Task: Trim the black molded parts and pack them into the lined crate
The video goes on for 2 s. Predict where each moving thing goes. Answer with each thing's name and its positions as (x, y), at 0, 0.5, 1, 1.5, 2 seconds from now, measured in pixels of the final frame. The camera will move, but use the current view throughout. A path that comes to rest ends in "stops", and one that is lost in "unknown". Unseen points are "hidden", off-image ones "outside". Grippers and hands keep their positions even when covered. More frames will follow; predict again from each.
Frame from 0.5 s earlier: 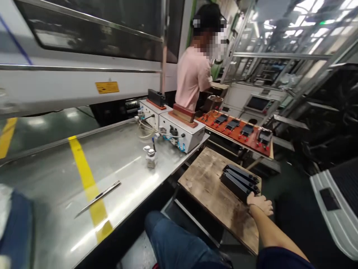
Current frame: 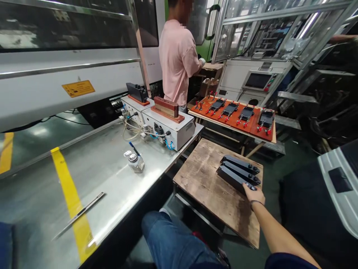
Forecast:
black molded plastic part: (204, 203) (153, 242) outside outside hidden
slim metal trimming knife: (81, 214) (81, 214) (81, 226) (90, 255) hidden

